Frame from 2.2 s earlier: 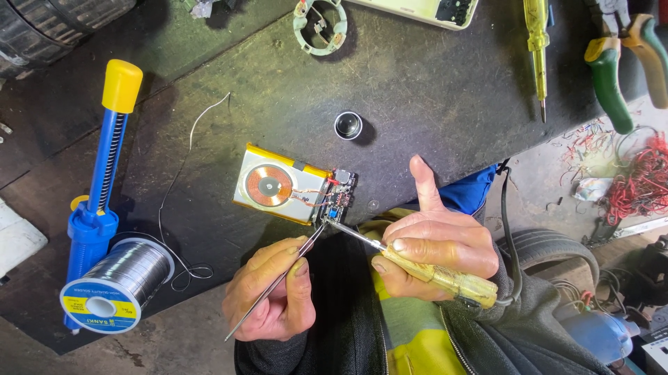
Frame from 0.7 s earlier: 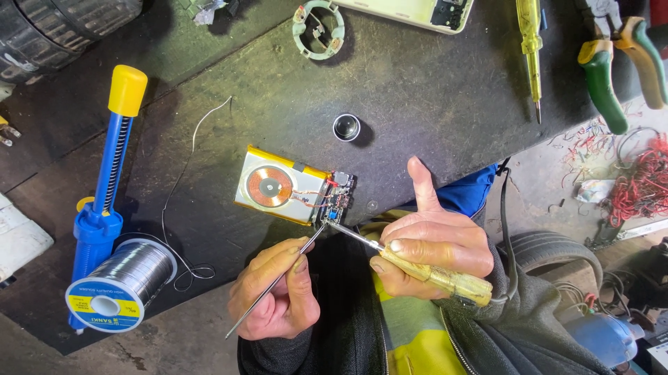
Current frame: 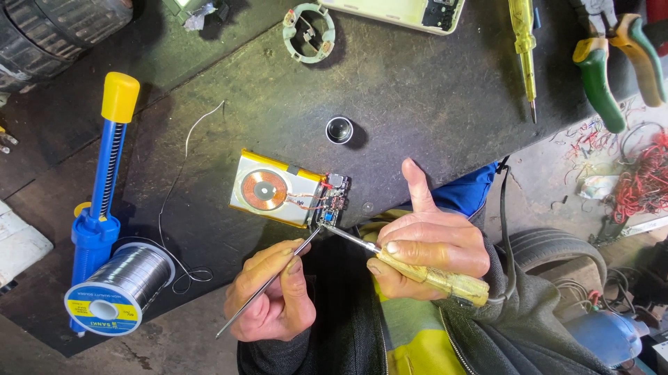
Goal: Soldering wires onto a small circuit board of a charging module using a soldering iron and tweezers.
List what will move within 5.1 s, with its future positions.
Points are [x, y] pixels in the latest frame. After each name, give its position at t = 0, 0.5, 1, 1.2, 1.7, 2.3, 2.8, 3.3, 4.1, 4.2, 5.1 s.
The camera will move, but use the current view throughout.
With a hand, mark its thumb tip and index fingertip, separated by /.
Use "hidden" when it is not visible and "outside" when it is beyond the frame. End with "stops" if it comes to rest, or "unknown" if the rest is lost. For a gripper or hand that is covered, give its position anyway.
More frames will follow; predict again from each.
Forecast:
yellow-handled soldering iron: [409, 270] [410, 269] [413, 270] [422, 266] [423, 263] [413, 270] stops
right hand: [369, 260]/[390, 251] [370, 262]/[390, 252] [373, 264]/[393, 254] [388, 271]/[400, 267] [390, 264]/[407, 247] [372, 270]/[390, 244] [371, 271]/[389, 244] [372, 268]/[390, 245] [371, 272]/[389, 246] stops

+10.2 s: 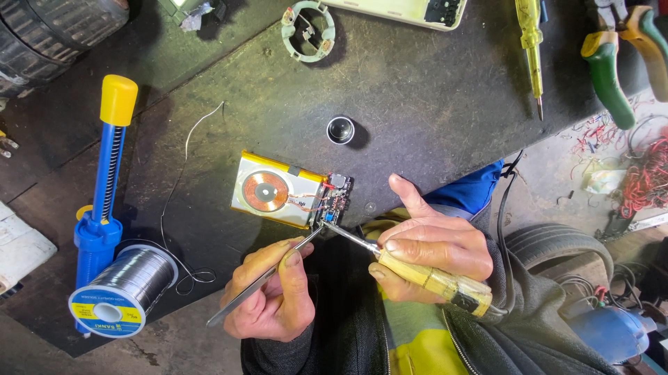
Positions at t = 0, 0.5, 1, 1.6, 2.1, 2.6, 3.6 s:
yellow-handled soldering iron: [412, 272] [412, 272] [413, 271] [414, 271] [427, 265] [434, 258] [435, 258]
right hand: [371, 276]/[389, 247] [373, 276]/[390, 248] [372, 277]/[389, 246] [374, 275]/[389, 247] [395, 270]/[410, 244] [405, 260]/[423, 242] [405, 257]/[421, 240]

